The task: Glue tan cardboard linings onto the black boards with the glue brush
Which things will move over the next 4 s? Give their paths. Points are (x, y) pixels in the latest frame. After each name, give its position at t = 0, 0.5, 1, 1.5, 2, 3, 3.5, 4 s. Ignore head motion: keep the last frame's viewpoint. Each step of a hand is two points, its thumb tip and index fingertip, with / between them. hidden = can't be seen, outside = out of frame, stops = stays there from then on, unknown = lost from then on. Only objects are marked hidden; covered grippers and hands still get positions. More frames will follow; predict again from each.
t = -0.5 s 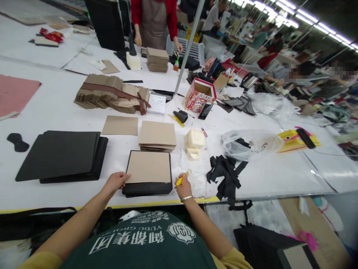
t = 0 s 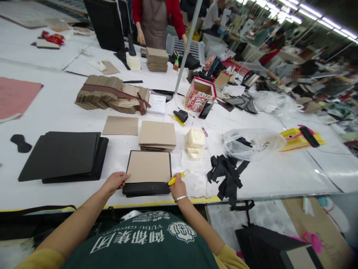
yellow-handled glue brush: (175, 179) (176, 177) (175, 177) (172, 176) (171, 176) (163, 166) (174, 168) (193, 176)
black board: (62, 155) (62, 155) (62, 155) (62, 155) (62, 155) (62, 155) (63, 154) (72, 156)
left hand: (132, 175)/(126, 179) (133, 174)/(126, 180) (132, 175)/(127, 180) (132, 176)/(126, 179) (130, 177)/(125, 180) (137, 170)/(137, 159) (48, 164)/(18, 168) (35, 169)/(31, 167)
right hand: (175, 184)/(174, 178) (174, 179)/(174, 176) (173, 179)/(172, 177) (172, 181)/(170, 176) (172, 182)/(169, 177) (162, 171)/(157, 168) (168, 167)/(171, 165) (187, 175)/(189, 175)

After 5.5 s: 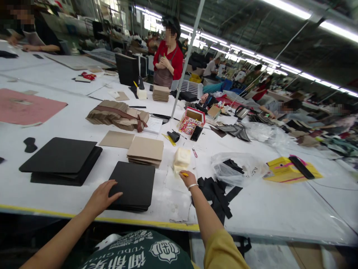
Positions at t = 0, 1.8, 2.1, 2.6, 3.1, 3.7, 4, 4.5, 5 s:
yellow-handled glue brush: (184, 174) (155, 135) (168, 137) (165, 162) (177, 161) (174, 165) (169, 161) (166, 156) (165, 156)
left hand: (120, 193)/(118, 184) (148, 166)/(151, 155) (148, 165)/(151, 156) (147, 156)/(149, 152) (147, 157)/(148, 154) (145, 154)/(147, 155) (145, 153)/(147, 155) (146, 153)/(147, 155) (147, 151)/(148, 151)
right hand: (181, 171)/(180, 172) (153, 133)/(152, 135) (164, 136)/(164, 137) (161, 160)/(159, 159) (174, 157)/(174, 155) (171, 162)/(171, 159) (167, 158)/(167, 157) (164, 157)/(166, 152) (163, 158)/(164, 153)

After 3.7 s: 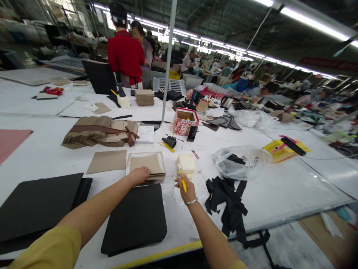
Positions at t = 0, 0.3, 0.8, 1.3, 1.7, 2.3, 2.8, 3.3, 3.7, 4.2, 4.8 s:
yellow-handled glue brush: (183, 182) (175, 177) (169, 170) (168, 171) (168, 171) (166, 171) (159, 190) (170, 197) (170, 210) (166, 209) (165, 205)
tan cardboard lining: (146, 163) (146, 163) (146, 163) (146, 161) (146, 160) (135, 154) (126, 174) (134, 188) (135, 214) (134, 212) (133, 210)
left hand: (145, 175)/(148, 175) (145, 174)/(147, 174) (146, 174)/(148, 175) (147, 170)/(147, 170) (147, 166)/(146, 167) (129, 155)/(128, 156) (117, 181)/(115, 176) (99, 199)/(106, 194) (106, 222)/(109, 227) (108, 219)/(106, 230) (110, 218)/(106, 230)
right hand: (179, 179)/(178, 175) (172, 175)/(172, 173) (167, 172)/(168, 166) (166, 173)/(166, 167) (164, 171)/(166, 168) (163, 169)/(164, 168) (151, 186)/(156, 185) (160, 199)/(165, 195) (163, 209)/(166, 206) (160, 206)/(164, 204) (160, 204)/(164, 201)

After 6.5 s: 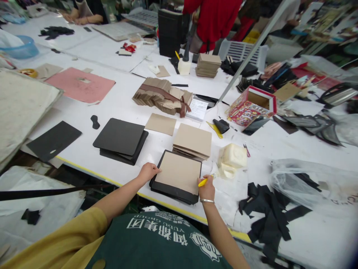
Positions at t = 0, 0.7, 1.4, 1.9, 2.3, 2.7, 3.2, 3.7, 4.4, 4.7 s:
yellow-handled glue brush: (205, 181) (205, 181) (192, 168) (186, 159) (208, 178) (229, 197) (258, 221) (257, 219) (250, 223) (249, 224)
left hand: (161, 169)/(157, 173) (163, 170)/(156, 173) (180, 176)/(182, 163) (176, 184)/(181, 178) (175, 184)/(181, 178) (175, 186)/(180, 179) stops
right hand: (200, 178)/(204, 177) (202, 180)/(204, 177) (189, 170)/(188, 165) (184, 154)/(182, 156) unknown

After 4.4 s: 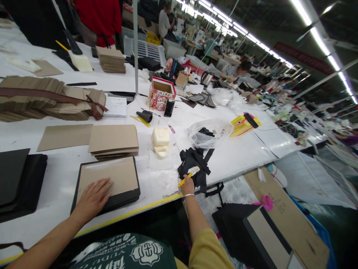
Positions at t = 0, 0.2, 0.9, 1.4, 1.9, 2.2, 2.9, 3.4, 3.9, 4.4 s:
yellow-handled glue brush: (186, 178) (185, 180) (147, 175) (140, 164) (136, 157) (136, 156) (134, 158) (175, 148) (164, 147) (165, 147)
black fabric strip: hidden (189, 174) (128, 181) (110, 171) (109, 162) stops
left hand: (108, 195)/(112, 184) (108, 195)/(112, 184) (128, 190)/(132, 189) (85, 179)/(84, 185) (84, 166)/(82, 173) (84, 166)/(82, 173) (84, 167)/(80, 172) (130, 174)/(129, 161) stops
right hand: (185, 183)/(184, 176) (185, 184)/(182, 179) (133, 182)/(137, 175) (130, 163)/(135, 162) (127, 157)/(131, 155) (127, 157)/(131, 155) (129, 158)/(133, 154) (171, 144)/(170, 149) (159, 149)/(163, 151) (161, 143)/(165, 143)

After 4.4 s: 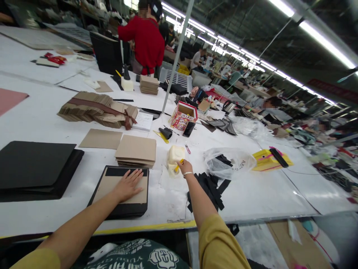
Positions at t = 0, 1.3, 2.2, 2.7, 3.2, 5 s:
black board: (121, 191) (119, 191) (112, 199) (148, 240) outside outside
tan cardboard lining: (121, 189) (120, 190) (108, 201) (110, 209) outside outside
black fabric strip: (125, 172) (126, 172) (121, 185) (163, 216) (225, 261) outside
stack of lined black boards: (120, 199) (119, 197) (117, 191) (119, 192) outside outside
left hand: (142, 188)/(143, 174) (100, 181)/(100, 184) (99, 188)/(104, 178) (97, 199)/(103, 185) outside/(198, 251) unknown
right hand: (176, 163)/(179, 163) (140, 184)/(143, 188) (128, 209)/(144, 187) (125, 219)/(144, 192) outside outside

